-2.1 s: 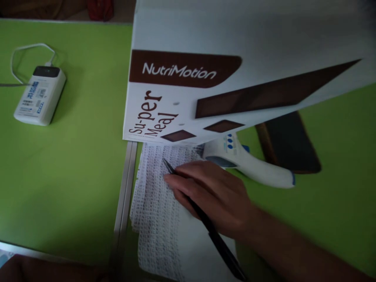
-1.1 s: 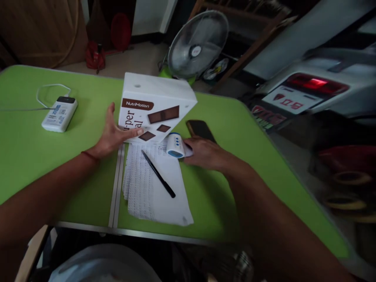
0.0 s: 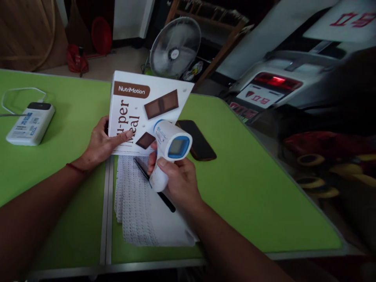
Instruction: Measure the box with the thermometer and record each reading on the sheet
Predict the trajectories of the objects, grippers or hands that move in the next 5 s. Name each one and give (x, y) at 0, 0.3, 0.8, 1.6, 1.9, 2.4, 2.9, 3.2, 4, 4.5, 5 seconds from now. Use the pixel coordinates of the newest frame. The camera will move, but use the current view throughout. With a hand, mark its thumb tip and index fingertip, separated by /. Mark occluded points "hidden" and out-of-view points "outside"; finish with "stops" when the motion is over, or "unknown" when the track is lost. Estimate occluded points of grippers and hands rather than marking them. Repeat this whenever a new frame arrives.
white NutriMotion Super Meal box: (147, 110) (145, 112) (148, 104) (145, 110) (145, 111) (144, 111) (144, 110) (137, 107) (142, 107) stops
white and blue infrared thermometer: (167, 150) (166, 151) (169, 146) (165, 153) (167, 152) (166, 152) (166, 153) (170, 159) (176, 161) stops
black pen: (160, 193) (160, 193) (160, 193) (160, 193) (160, 193) (160, 193) (160, 193) (160, 193) (157, 180) (206, 204) (173, 162)
left hand: (135, 134)/(121, 123) (135, 134)/(121, 123) (135, 135)/(122, 124) (134, 135)/(120, 124) (133, 135)/(119, 124) (134, 135)/(120, 124) (133, 134)/(120, 123) (128, 131)/(113, 114) (153, 166)/(148, 147) (155, 250)/(165, 213) (162, 245)/(161, 220)
right hand: (153, 159)/(152, 155) (151, 157)/(149, 150) (151, 157)/(150, 151) (150, 157)/(148, 149) (151, 157)/(148, 149) (149, 158)/(149, 150) (150, 159)/(150, 155) (164, 170)/(166, 159) (149, 177)/(144, 171) (177, 168)/(174, 157) (146, 159)/(145, 159)

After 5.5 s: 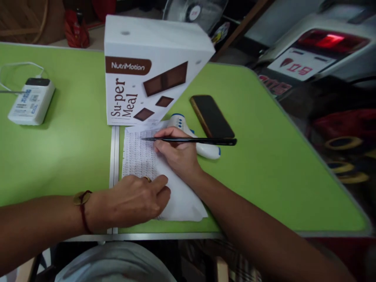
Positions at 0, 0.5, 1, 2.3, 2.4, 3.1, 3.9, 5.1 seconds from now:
black pen: (189, 140) (188, 143) (181, 145) (186, 144) stops
right hand: (156, 142)/(156, 140) (155, 141)/(156, 146) stops

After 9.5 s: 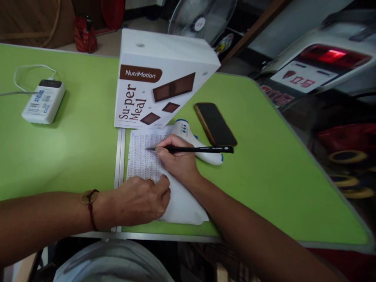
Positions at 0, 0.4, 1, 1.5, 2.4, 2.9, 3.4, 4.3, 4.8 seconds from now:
white NutriMotion Super Meal box: (160, 79) (160, 79) (160, 79) (160, 79) (160, 79) (160, 79) (160, 79) (160, 79) (154, 82)
white and blue infrared thermometer: (194, 141) (194, 141) (194, 141) (194, 141) (194, 141) (194, 141) (194, 141) (194, 141) (184, 135)
black pen: (190, 149) (191, 149) (194, 148) (194, 148) (190, 150) (191, 150) (192, 150) (199, 161) (174, 180)
left hand: (161, 196)/(158, 193) (162, 196)/(158, 193) (161, 196)/(158, 193) (161, 196)/(158, 192) (161, 196)/(158, 192) (161, 196)/(158, 191) (160, 195)/(158, 192) (169, 195)/(165, 191) unknown
right hand: (159, 148)/(160, 152) (160, 148)/(161, 152) (162, 147)/(163, 151) (162, 148)/(163, 152) (158, 150)/(160, 154) (159, 149)/(161, 154) (160, 150)/(162, 154) (163, 148)/(158, 148) (179, 141)/(178, 132)

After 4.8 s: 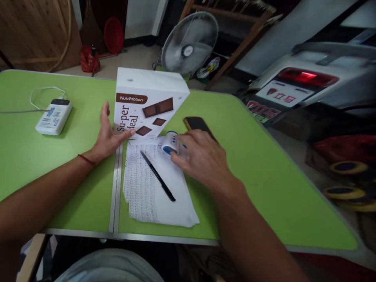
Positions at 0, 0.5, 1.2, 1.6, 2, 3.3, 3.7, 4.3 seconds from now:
white NutriMotion Super Meal box: (146, 103) (143, 104) (149, 113) (152, 113) (153, 112) (153, 111) (154, 110) (144, 100)
white and blue infrared thermometer: (175, 146) (186, 131) (173, 142) (166, 139) (165, 137) (166, 137) (166, 138) (172, 145)
right hand: (172, 151)/(171, 142) (177, 145)/(183, 133) (159, 155)/(155, 151) (154, 149)/(152, 151) (151, 150)/(151, 150) (156, 149)/(152, 149) (155, 151)/(155, 151) (171, 155)/(177, 154)

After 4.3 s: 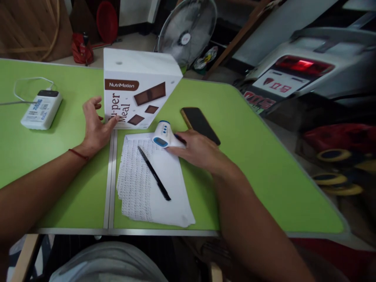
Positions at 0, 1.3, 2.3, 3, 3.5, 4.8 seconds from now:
black pen: (154, 173) (182, 142) (178, 150) (179, 150) stops
left hand: (119, 117)/(105, 101) (142, 175)/(138, 138) (140, 162)/(136, 139) stops
right hand: (166, 148)/(173, 146) (155, 141)/(148, 143) (151, 148)/(154, 152) (153, 148)/(155, 152) (153, 147)/(156, 152) (153, 147)/(153, 150)

